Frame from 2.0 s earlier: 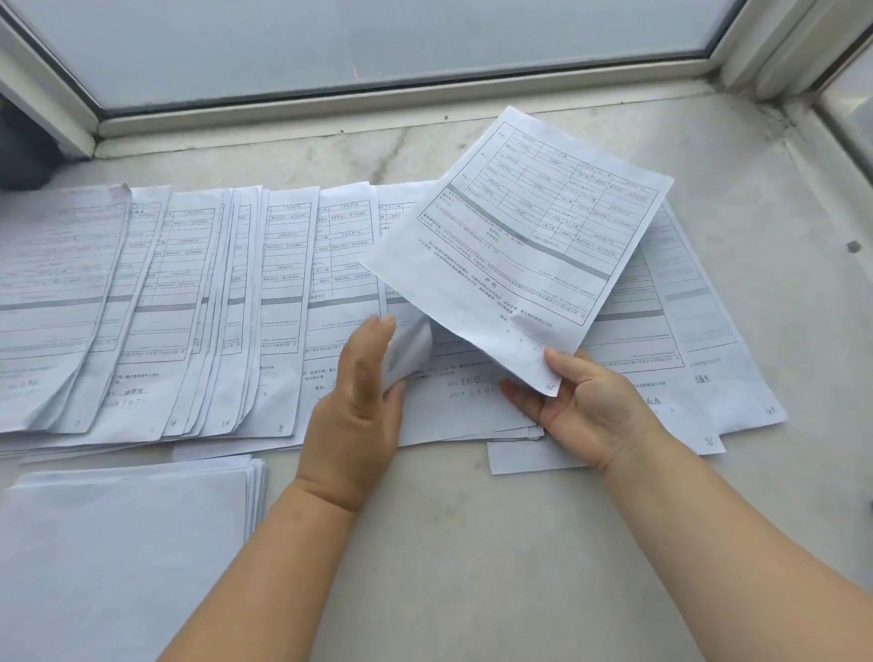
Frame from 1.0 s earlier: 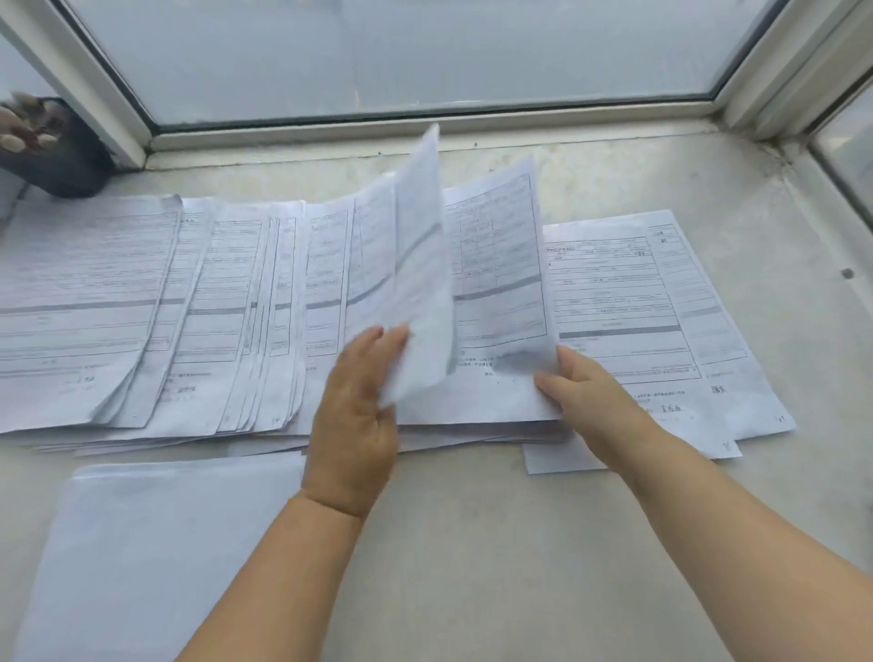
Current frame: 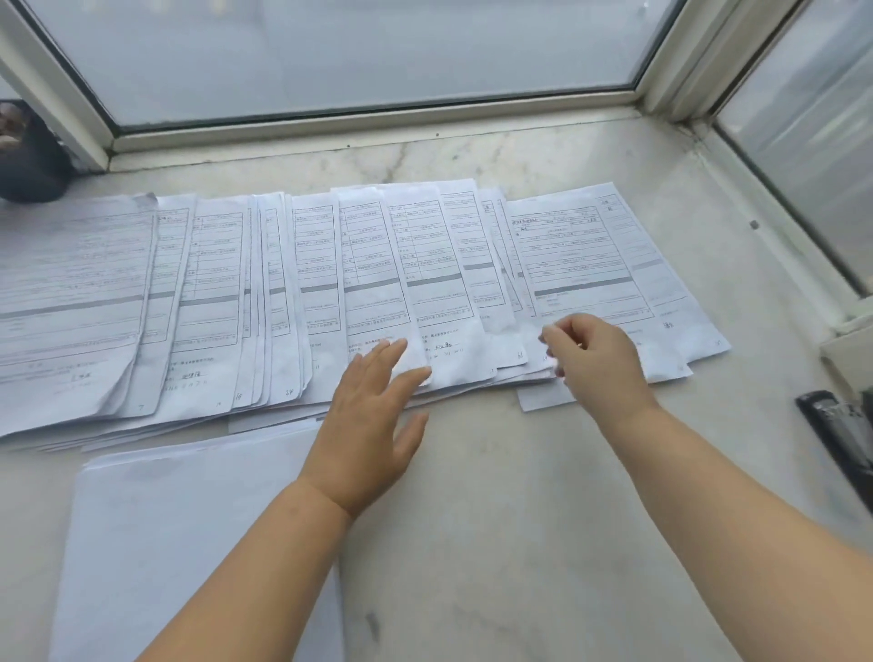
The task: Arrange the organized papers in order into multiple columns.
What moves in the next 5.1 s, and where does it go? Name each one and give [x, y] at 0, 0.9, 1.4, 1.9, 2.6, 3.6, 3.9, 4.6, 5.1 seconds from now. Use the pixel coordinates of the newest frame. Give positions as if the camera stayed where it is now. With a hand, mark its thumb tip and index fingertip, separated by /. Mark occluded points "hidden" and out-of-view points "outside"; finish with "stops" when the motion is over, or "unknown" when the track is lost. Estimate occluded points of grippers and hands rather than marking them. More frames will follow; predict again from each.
blank white sheet: [177, 553] [177, 553] [233, 582] [228, 590] [244, 595] [642, 194] [604, 232] [615, 228] [613, 228]
fanned bunch of printed forms: [382, 289] [382, 289] [382, 289] [382, 289] [382, 289] [382, 289] [382, 289] [400, 290] [402, 289]
left hand: [423, 412]/[427, 376] outside outside outside outside [543, 371]/[502, 322] [539, 375]/[506, 347] [546, 388]/[526, 354] [510, 339]/[508, 342]
right hand: [548, 331]/[545, 347] outside outside outside outside [674, 285]/[676, 266] [648, 303]/[645, 290] [644, 303]/[638, 286] [648, 307]/[634, 291]

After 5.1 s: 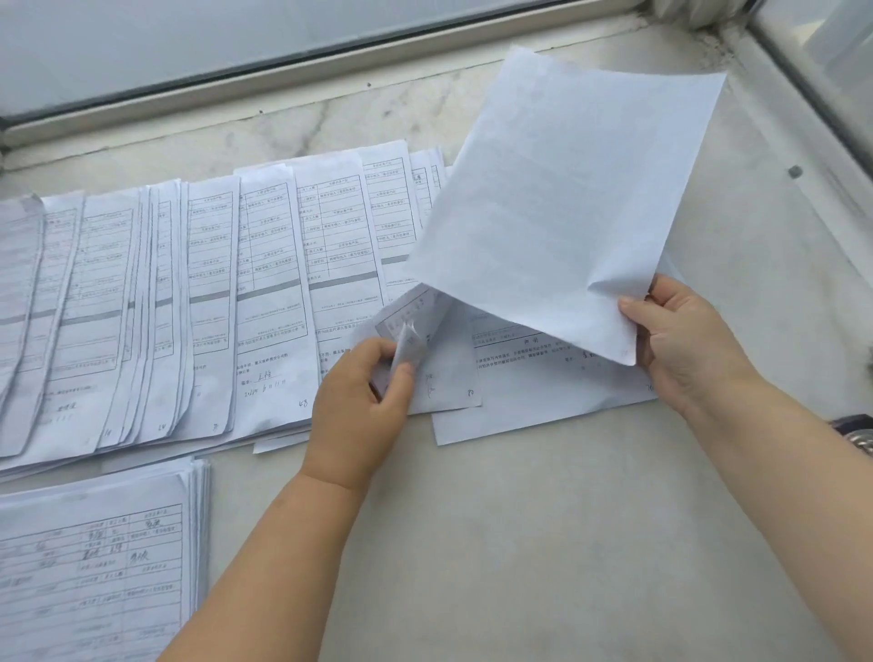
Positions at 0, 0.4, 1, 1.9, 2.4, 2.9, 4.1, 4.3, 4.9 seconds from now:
printed form sheet: [394, 239] [394, 239] [394, 239] [394, 239] [394, 239] [394, 239] [391, 244] [391, 245] [356, 226]
blank white sheet: [573, 198] [544, 219] [544, 219] [544, 219] [544, 219] [544, 219] [392, 265] [449, 301] [418, 277]
fanned bunch of printed forms: [321, 287] [318, 289] [320, 293] [320, 291] [318, 289] [334, 292] [302, 257] [315, 281] [296, 272]
left hand: [412, 361]/[413, 363] [397, 365]/[407, 361] [401, 371]/[405, 383] [389, 349]/[396, 372] [422, 385]/[399, 353] [365, 381]/[381, 349] [303, 341]/[293, 291] [356, 376]/[380, 316] [311, 365]/[316, 296]
right hand: [617, 303]/[602, 280] [451, 347]/[449, 367] [452, 352]/[447, 371] [450, 347]/[475, 372] [442, 344]/[468, 372] [623, 282]/[705, 261] [449, 346]/[449, 356] [457, 356]/[435, 356] [464, 348]/[445, 354]

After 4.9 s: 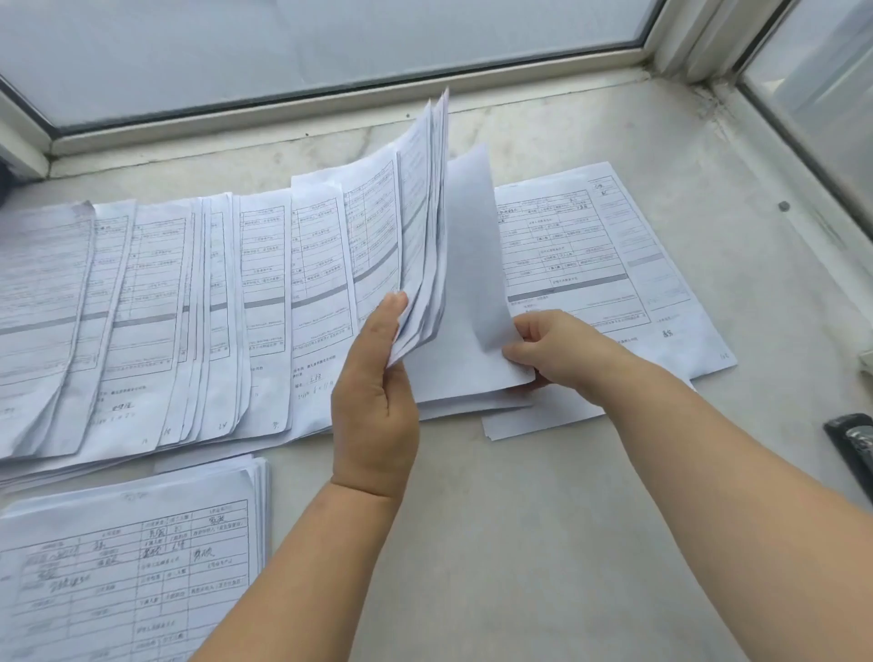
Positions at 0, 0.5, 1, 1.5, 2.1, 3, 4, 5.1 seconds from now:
printed form sheet: [416, 239] [444, 271] [444, 271] [444, 271] [444, 271] [444, 271] [444, 271] hidden
blank white sheet: [468, 287] [504, 286] hidden hidden hidden hidden hidden hidden
filled-in form sheet: [123, 580] [123, 580] [123, 580] [123, 580] [197, 596] [197, 599] [198, 587] [381, 318]
left hand: [382, 363]/[394, 298] [427, 404]/[448, 354] [368, 592]/[391, 544] outside outside outside outside outside/[77, 621]
right hand: [510, 352]/[491, 358] [525, 351]/[509, 341] [480, 609]/[470, 631] outside outside outside outside [434, 542]/[418, 531]

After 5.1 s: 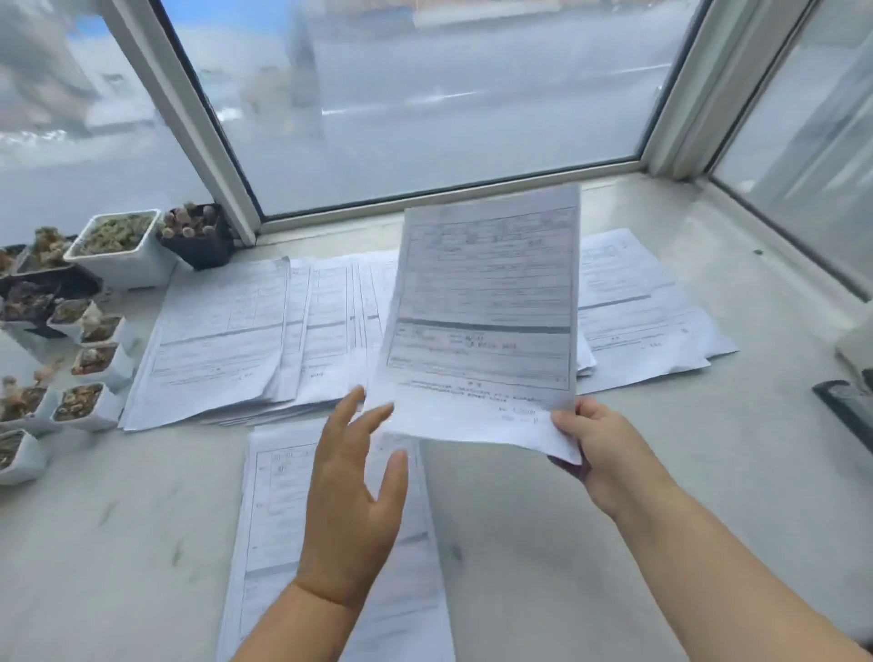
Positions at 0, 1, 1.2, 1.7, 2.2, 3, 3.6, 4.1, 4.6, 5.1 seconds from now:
filled-in form sheet: [484, 321] [485, 252] [521, 237] [428, 309] [464, 309] [450, 305] [465, 290] [452, 311] [451, 302] [453, 311]
fanned bunch of printed forms: hidden [421, 310] [383, 297] [389, 291] [418, 300] [379, 286] [413, 305] [399, 311] stops
left hand: [402, 450]/[399, 404] [418, 378]/[422, 356] [377, 352]/[393, 364] [387, 340]/[383, 315] [398, 365]/[406, 320] [369, 332]/[374, 348] [398, 331]/[400, 333] [458, 398]/[450, 365] [430, 360]/[437, 368] [436, 376]/[434, 373]
right hand: [551, 420]/[543, 406] [511, 323]/[507, 304] [549, 307]/[539, 296] [473, 335]/[466, 342] [485, 350]/[489, 356] [481, 314]/[481, 317] [464, 293]/[462, 295] [534, 309]/[527, 302] [506, 341]/[505, 342] [492, 334]/[504, 350]

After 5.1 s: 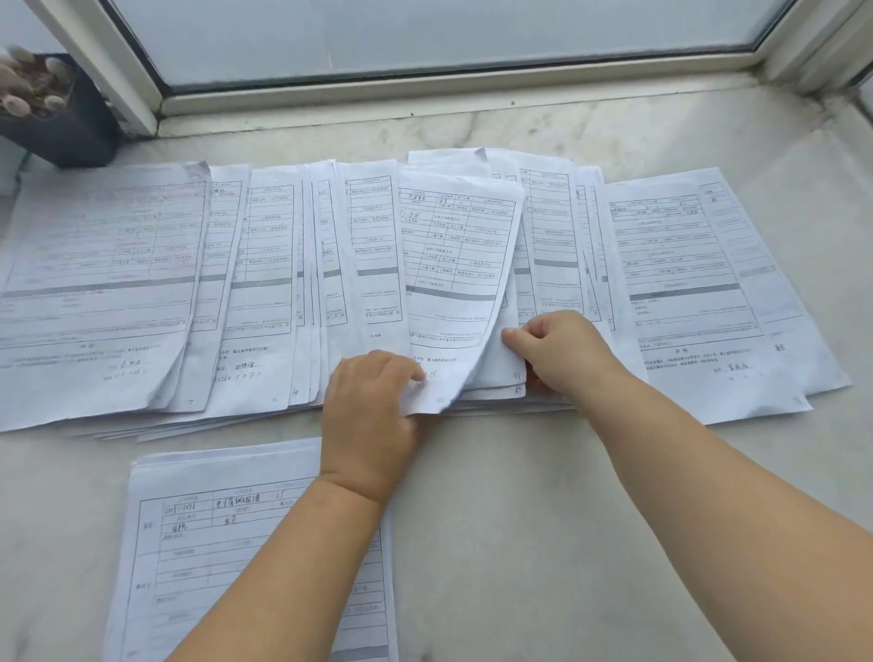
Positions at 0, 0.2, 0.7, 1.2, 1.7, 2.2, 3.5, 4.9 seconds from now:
filled-in form sheet: [453, 289] [458, 295] [463, 274] [450, 278] [437, 271] [433, 279] stops
filled-in form sheet: [218, 573] [218, 573] [218, 573] [218, 573] [218, 573] [218, 573] outside outside
left hand: [418, 391]/[416, 389] [435, 417]/[444, 379] [413, 372]/[396, 385] [396, 374]/[372, 336] [410, 396]/[374, 342] [271, 615]/[283, 549] outside outside
right hand: [508, 330]/[522, 358] [510, 356]/[513, 366] [510, 329]/[505, 334] [478, 306]/[490, 316] [463, 284]/[468, 298] [474, 480]/[476, 500] outside outside

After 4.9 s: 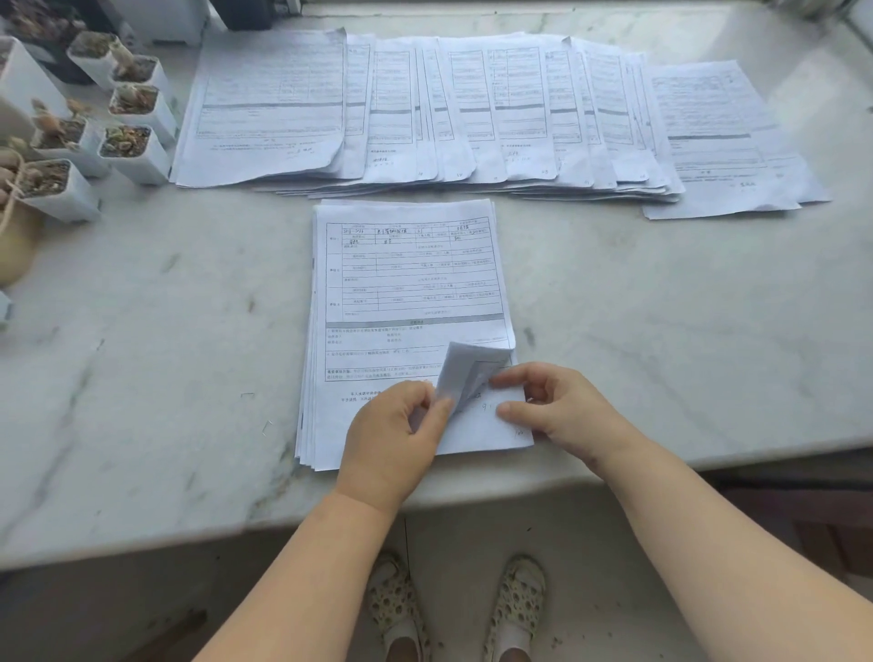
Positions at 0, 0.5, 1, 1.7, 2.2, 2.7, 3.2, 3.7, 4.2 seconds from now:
filled-in form sheet: [409, 325] [408, 324] [407, 326] [409, 324] [403, 325] [390, 321] [389, 323] [395, 329] [401, 326]
left hand: [449, 401]/[428, 427] [450, 413]/[434, 429] [437, 389]/[417, 412] [468, 435]/[455, 425] [465, 444]/[453, 425] [430, 394]/[421, 420] [424, 400]/[421, 421] [440, 410]/[416, 437] [459, 439]/[445, 393]
right hand: [499, 412]/[488, 386] [490, 391]/[505, 384] [505, 357]/[488, 398] [494, 347]/[479, 370] [484, 387]/[479, 394] [499, 392]/[487, 399] [481, 356]/[477, 384] [488, 390]/[471, 384] [489, 387]/[470, 381]

